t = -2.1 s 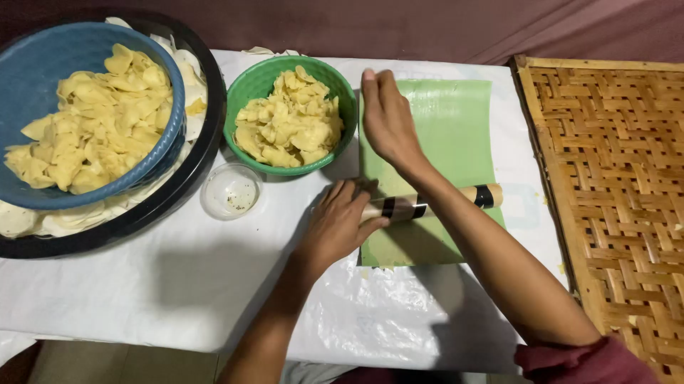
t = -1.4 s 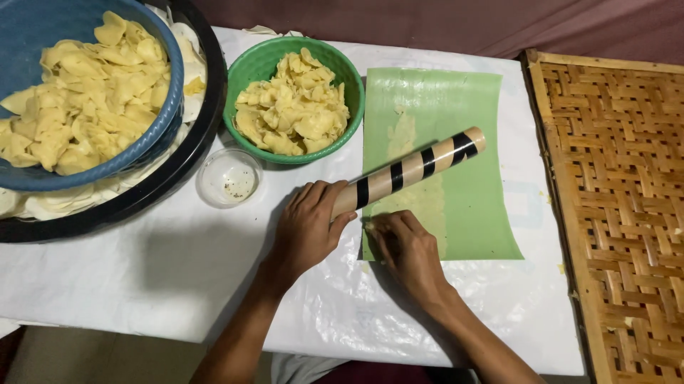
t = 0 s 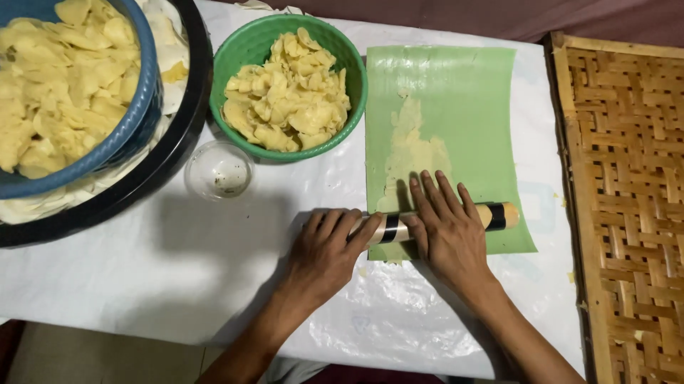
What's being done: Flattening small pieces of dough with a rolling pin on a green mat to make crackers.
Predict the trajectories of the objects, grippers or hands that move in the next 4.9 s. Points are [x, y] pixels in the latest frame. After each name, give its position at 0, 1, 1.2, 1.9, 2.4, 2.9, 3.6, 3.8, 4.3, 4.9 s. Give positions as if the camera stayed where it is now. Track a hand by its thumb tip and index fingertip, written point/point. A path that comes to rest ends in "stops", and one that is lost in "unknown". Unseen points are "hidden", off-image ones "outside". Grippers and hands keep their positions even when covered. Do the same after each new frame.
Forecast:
wooden rolling pin with black stripes: [411, 224] [418, 199] [415, 194] [411, 201] [413, 223] [419, 242] [415, 293] [415, 310] [422, 233] [427, 249]
left hand: [365, 242]/[381, 215] [377, 172]/[357, 140] [378, 163]/[362, 131] [363, 224]/[362, 185] [379, 199]/[368, 176] [380, 244]/[373, 205] [327, 306]/[361, 286] [344, 309]/[360, 298] [391, 211]/[371, 191] [391, 244]/[382, 206]
right hand: [408, 214]/[409, 179] [408, 161]/[425, 121] [407, 137]/[431, 103] [430, 151]/[430, 151] [399, 192]/[426, 152] [416, 246]/[429, 210] [437, 312]/[433, 293] [429, 327]/[440, 300] [443, 253]/[433, 223] [449, 232]/[457, 196]

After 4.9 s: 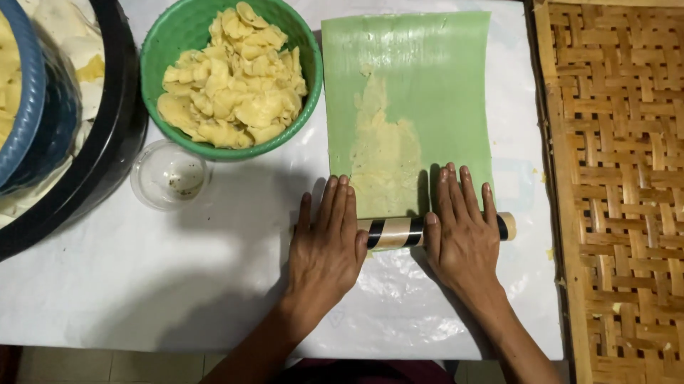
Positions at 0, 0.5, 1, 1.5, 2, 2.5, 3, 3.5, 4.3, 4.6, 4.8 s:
wooden rolling pin with black stripes: [404, 231] [402, 266] [404, 295] [387, 300] [391, 256] [391, 210] [403, 255] [402, 274] [443, 302] [430, 318] [428, 321]
left hand: [365, 229]/[353, 188] [352, 304]/[361, 273] [356, 311]/[348, 290] [347, 312]/[340, 279] [351, 270]/[345, 241] [353, 185]/[337, 158] [367, 273]/[352, 228] [332, 284]/[341, 262] [379, 333]/[375, 290] [366, 349]/[362, 301] [363, 349]/[362, 304]
right hand: [428, 212]/[438, 171] [442, 282]/[442, 252] [434, 274]/[435, 267] [437, 249]/[434, 225] [456, 228]/[470, 239] [433, 186]/[435, 157] [442, 268]/[450, 229] [448, 285]/[446, 254] [407, 323]/[406, 313] [402, 243]/[395, 238] [397, 237]/[395, 233]

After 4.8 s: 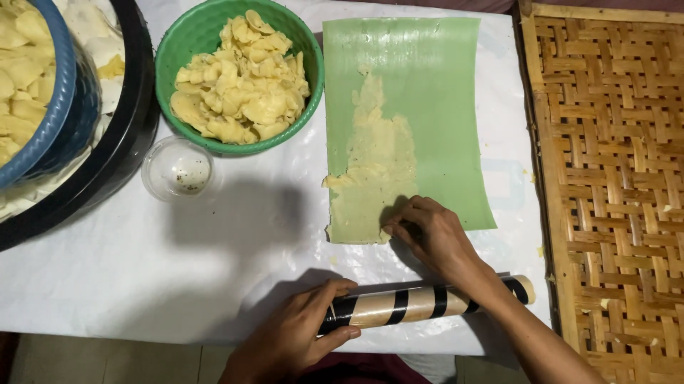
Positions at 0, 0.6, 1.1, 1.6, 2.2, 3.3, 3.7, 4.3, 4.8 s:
wooden rolling pin with black stripes: [419, 304] [399, 231] [410, 214] [413, 244] [411, 275] [387, 295] [374, 290] [369, 290] [373, 282]
thin flattened dough sheet: [375, 169] [375, 169] [375, 169] [375, 169] [375, 169] [372, 168] [372, 169] [363, 159] [360, 160]
left hand: [357, 331]/[356, 290] [340, 251]/[348, 222] [372, 187]/[361, 147] [374, 251]/[362, 209] [341, 293]/[360, 275] [329, 291]/[341, 283] [322, 292]/[329, 264] [318, 290]/[325, 264] [318, 286]/[323, 260]
right hand: [389, 227]/[387, 223] [423, 213]/[443, 218] [437, 194]/[441, 151] [433, 253]/[443, 212] [431, 281]/[435, 265] [390, 258]/[376, 246] [360, 245]/[353, 244] [344, 240]/[339, 242] [417, 232]/[403, 194]

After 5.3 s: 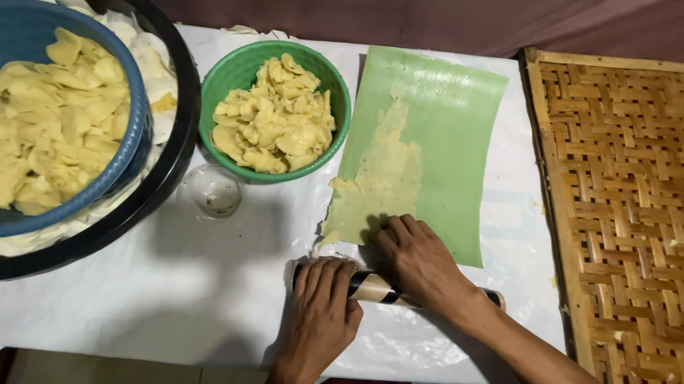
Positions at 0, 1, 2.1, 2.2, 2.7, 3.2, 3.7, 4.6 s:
wooden rolling pin with black stripes: [398, 292] [337, 312] [334, 301] [334, 303] [337, 302] [336, 300] [341, 299] [347, 318]
small yellow dough piece: hidden hidden hidden hidden [307, 100] [319, 118] hidden hidden
left hand: [348, 299]/[355, 265] [286, 321]/[281, 296] [291, 313]/[287, 289] [290, 312]/[287, 289] [293, 313]/[289, 288] [294, 312]/[288, 287] [302, 314]/[298, 283] [319, 322]/[309, 295]
right hand: [386, 251]/[380, 238] [326, 136]/[323, 150] [334, 133]/[319, 130] [335, 131]/[322, 135] [303, 98]/[324, 112] [308, 128]/[307, 112] [364, 265]/[356, 241] [315, 256]/[311, 256]

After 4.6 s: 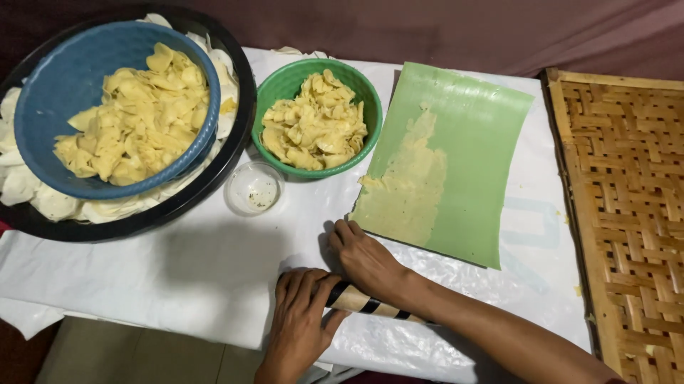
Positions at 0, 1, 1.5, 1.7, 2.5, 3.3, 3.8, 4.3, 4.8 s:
wooden rolling pin with black stripes: [374, 305] [387, 182] [394, 162] [386, 154] [386, 159] [361, 169] [389, 185] [406, 183] [399, 180]
green mat: [442, 165] [449, 178] [478, 157] [487, 154] [470, 149] [465, 160] [473, 170] stops
thin flattened dough sheet: [406, 187] [424, 197] [454, 177] [458, 176] [443, 165] [465, 175] [510, 171] stops
small yellow dough piece: hidden [534, 213] [545, 198] [550, 191] hidden [515, 197] [494, 216] [488, 219] [506, 200]
left hand: [348, 308]/[340, 281] [386, 239]/[364, 237] [408, 227]/[389, 219] [407, 221]/[392, 201] [397, 222]/[383, 218] [392, 234]/[387, 212] [393, 247]/[366, 233] [406, 227]/[379, 215] [385, 222]/[370, 197]
right hand: [345, 251]/[341, 250] [510, 207]/[516, 221] [551, 191]/[523, 183] [526, 196]/[510, 181] [480, 172]/[464, 169] [502, 198]/[486, 195] [478, 232]/[474, 211] [477, 226]/[481, 231] [494, 206]/[488, 199]

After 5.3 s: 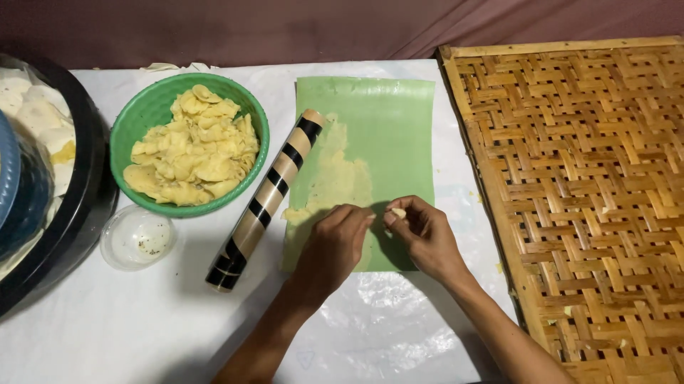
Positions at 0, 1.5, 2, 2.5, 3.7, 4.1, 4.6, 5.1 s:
wooden rolling pin with black stripes: [264, 201] [271, 205] [381, 231] [386, 249] [388, 247] [387, 234] [382, 246] [390, 251]
thin flattened dough sheet: [338, 192] [338, 192] [327, 206] [328, 209] [342, 183] stops
small yellow dough piece: [398, 213] hidden [299, 119] stops
left hand: [371, 222]/[375, 219] [265, 264]/[239, 245] [336, 272]/[330, 244] [323, 266]/[347, 244] [357, 230]/[345, 199] [356, 214]/[345, 181] [357, 235]/[344, 196] [360, 244]/[347, 207]
right hand: [386, 218]/[387, 210] [357, 281]/[360, 263] [366, 282]/[362, 257] [371, 298]/[366, 272] [399, 222]/[402, 189] [394, 205]/[403, 170] [389, 222]/[405, 185] [400, 238]/[415, 197]

